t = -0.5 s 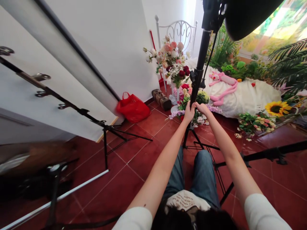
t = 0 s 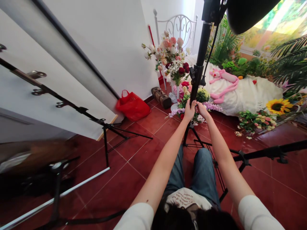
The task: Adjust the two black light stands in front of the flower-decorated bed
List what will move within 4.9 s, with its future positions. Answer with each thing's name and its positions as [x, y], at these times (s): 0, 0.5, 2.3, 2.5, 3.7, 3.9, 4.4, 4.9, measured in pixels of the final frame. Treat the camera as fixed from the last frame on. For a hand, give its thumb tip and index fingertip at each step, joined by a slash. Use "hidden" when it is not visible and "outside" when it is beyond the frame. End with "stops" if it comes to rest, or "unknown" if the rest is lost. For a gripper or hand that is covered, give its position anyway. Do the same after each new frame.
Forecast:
left hand: [194, 100]/[195, 103] [194, 100]/[194, 103] [196, 109]/[192, 103] stops

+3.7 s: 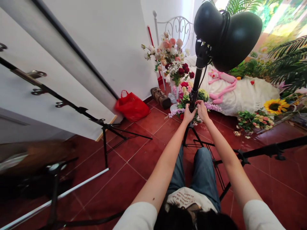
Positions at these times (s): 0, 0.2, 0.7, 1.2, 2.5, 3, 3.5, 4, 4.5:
black light stand with dome reflector lamp: [195, 89] [195, 89] [195, 89] [195, 89] [195, 90] [195, 92] [191, 99] stops
black light stand with LED studio light: [269, 150] [269, 150] [269, 150] [269, 150] [269, 150] [269, 150] [269, 150] outside outside
left hand: [196, 109]/[191, 106] [196, 109]/[191, 106] [196, 109]/[192, 106] [195, 109]/[191, 106] [196, 110]/[192, 107] [195, 111]/[192, 107] [244, 131]/[245, 126] [294, 140]/[288, 145] [296, 140]/[286, 146]
right hand: [197, 104]/[196, 103] [198, 102]/[198, 102] [197, 101]/[200, 102] [194, 102]/[198, 100] [196, 100]/[200, 104] [224, 137]/[223, 136] [271, 157]/[266, 154] [286, 153]/[281, 164] [272, 155]/[281, 163]

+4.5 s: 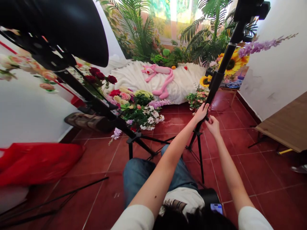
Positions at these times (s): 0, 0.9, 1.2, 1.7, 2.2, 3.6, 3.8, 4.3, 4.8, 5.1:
black light stand with LED studio light: [211, 96] [209, 96] [208, 99] [209, 98] [208, 101] [207, 101] [207, 102] [206, 102] [206, 102] [202, 117]
left hand: [209, 102]/[208, 109] [209, 106]/[208, 108] [208, 111]/[207, 107] [210, 111]/[207, 107] [209, 110]/[208, 106] [210, 109]/[208, 110] [211, 110]/[208, 109] [210, 109]/[208, 110] [206, 113]/[206, 109] [174, 117]/[173, 116]
right hand: [204, 121]/[210, 123] [207, 73]/[210, 74] [201, 91]/[205, 90] [201, 92]/[205, 91] [204, 103]/[208, 99] [207, 113]/[208, 123] [204, 118]/[212, 123] [203, 117]/[205, 119] [201, 117]/[207, 122] [201, 117]/[207, 123]

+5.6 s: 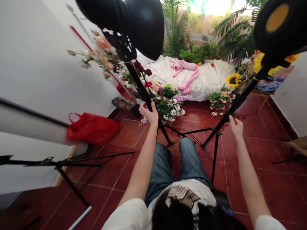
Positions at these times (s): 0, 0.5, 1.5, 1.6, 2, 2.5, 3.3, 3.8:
black light stand with dome reflector lamp: [145, 95] [143, 89] [143, 86] [141, 85] [142, 86] [142, 86] [137, 81] [138, 82]
right hand: [230, 116]/[232, 125] [180, 111]/[185, 119] [154, 99]/[155, 104] unknown

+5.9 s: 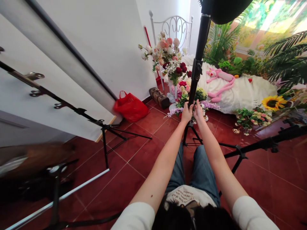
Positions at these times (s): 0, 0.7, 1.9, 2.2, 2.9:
black light stand with dome reflector lamp: [194, 86] [194, 89] [202, 99] stops
black light stand with LED studio light: [265, 143] [265, 143] [286, 131] [285, 130] [284, 131]
left hand: [192, 104]/[191, 104] [193, 105]/[191, 103] [274, 135]/[272, 136] [271, 135]/[271, 135] [274, 136]/[273, 137]

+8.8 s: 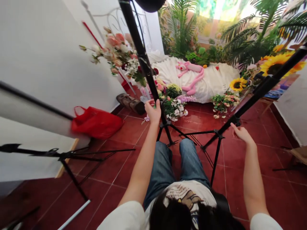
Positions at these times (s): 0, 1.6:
right hand: [229, 125]/[232, 135] [159, 96]/[166, 104]

